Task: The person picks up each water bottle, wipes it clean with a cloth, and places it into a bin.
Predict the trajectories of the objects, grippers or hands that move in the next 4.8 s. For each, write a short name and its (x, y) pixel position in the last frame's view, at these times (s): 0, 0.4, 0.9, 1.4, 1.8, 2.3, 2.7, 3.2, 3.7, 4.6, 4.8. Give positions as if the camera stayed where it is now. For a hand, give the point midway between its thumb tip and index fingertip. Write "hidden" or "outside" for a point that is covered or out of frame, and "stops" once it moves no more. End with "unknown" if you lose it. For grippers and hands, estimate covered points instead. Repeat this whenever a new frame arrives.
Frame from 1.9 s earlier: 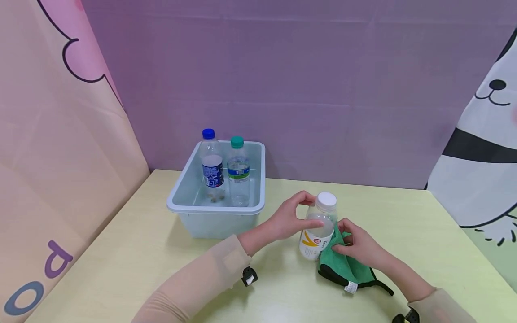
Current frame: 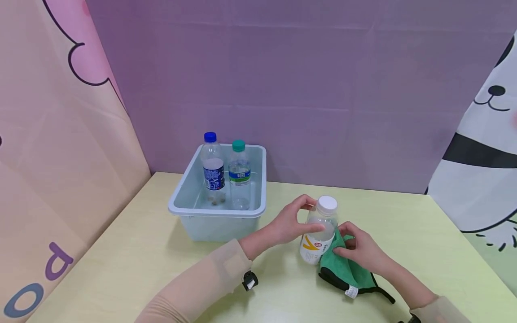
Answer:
green cloth with black trim: (345, 267) (342, 242) (343, 237) (343, 257) (345, 266) (345, 237) (340, 244) (343, 267) (344, 256) (352, 246) (353, 245)
right hand: (324, 239) (332, 220) (332, 214) (327, 233) (324, 239) (332, 216) (330, 223) (324, 241) (333, 233) (348, 229) (350, 229)

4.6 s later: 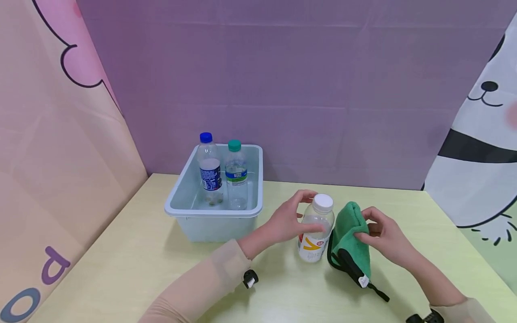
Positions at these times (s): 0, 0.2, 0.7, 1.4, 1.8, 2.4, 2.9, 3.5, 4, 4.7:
green cloth with black trim: (350, 243) (351, 243) (351, 244) (353, 244) (352, 243) (342, 236) (336, 252) (340, 262) (338, 235) (338, 263)
right hand: (345, 226) (347, 226) (348, 228) (350, 227) (349, 226) (333, 215) (324, 227) (321, 233) (326, 213) (319, 236)

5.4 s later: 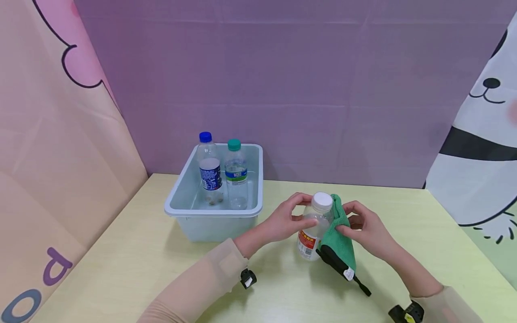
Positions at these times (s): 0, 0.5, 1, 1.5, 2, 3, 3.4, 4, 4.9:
green cloth with black trim: (337, 241) (338, 234) (339, 253) (342, 258) (345, 245) (350, 244) (349, 243) (349, 236) (332, 238)
right hand: (328, 220) (328, 213) (322, 230) (324, 233) (338, 226) (346, 228) (347, 226) (347, 221) (326, 215)

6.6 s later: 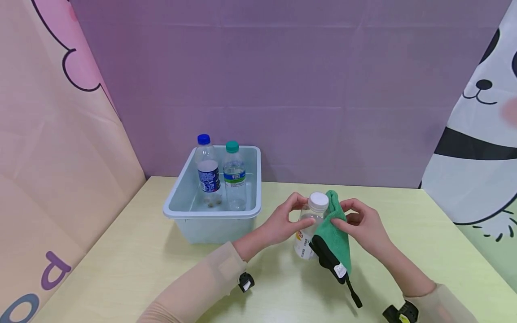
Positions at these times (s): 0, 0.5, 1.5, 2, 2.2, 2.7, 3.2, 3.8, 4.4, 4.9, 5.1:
green cloth with black trim: (333, 238) (329, 255) (332, 237) (332, 241) (332, 253) (335, 261) (333, 238) (335, 262) (333, 253) (333, 241) (334, 240)
right hand: (324, 214) (323, 231) (324, 214) (322, 219) (320, 229) (319, 234) (324, 216) (319, 237) (320, 228) (325, 219) (327, 219)

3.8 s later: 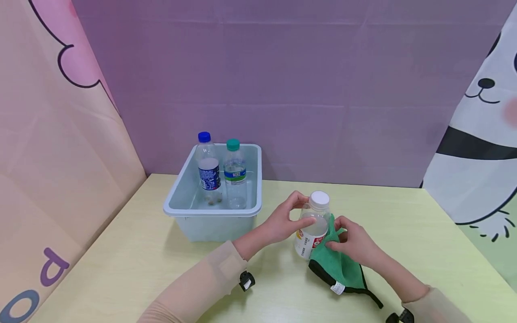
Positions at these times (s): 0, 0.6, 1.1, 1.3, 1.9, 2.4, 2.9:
clear bottle with white cap: (313, 228) (312, 228) (312, 227) (312, 227) (312, 227) (313, 228) (307, 216)
green cloth with black trim: (335, 261) (333, 252) (333, 240) (334, 240) (341, 240) (345, 239) (348, 234)
left hand: (304, 210) (304, 210) (304, 210) (304, 210) (306, 206) (308, 208) (299, 196)
right hand: (320, 236) (321, 227) (326, 218) (328, 219) (336, 219) (340, 219) (342, 217)

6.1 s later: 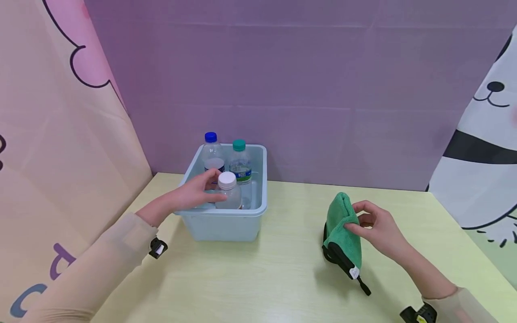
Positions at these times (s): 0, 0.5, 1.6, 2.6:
green cloth with black trim: (342, 235) (345, 235) (355, 230) (370, 234)
left hand: (220, 189) (221, 186) (207, 178) (227, 201)
right hand: (337, 218) (340, 218) (350, 214) (360, 215)

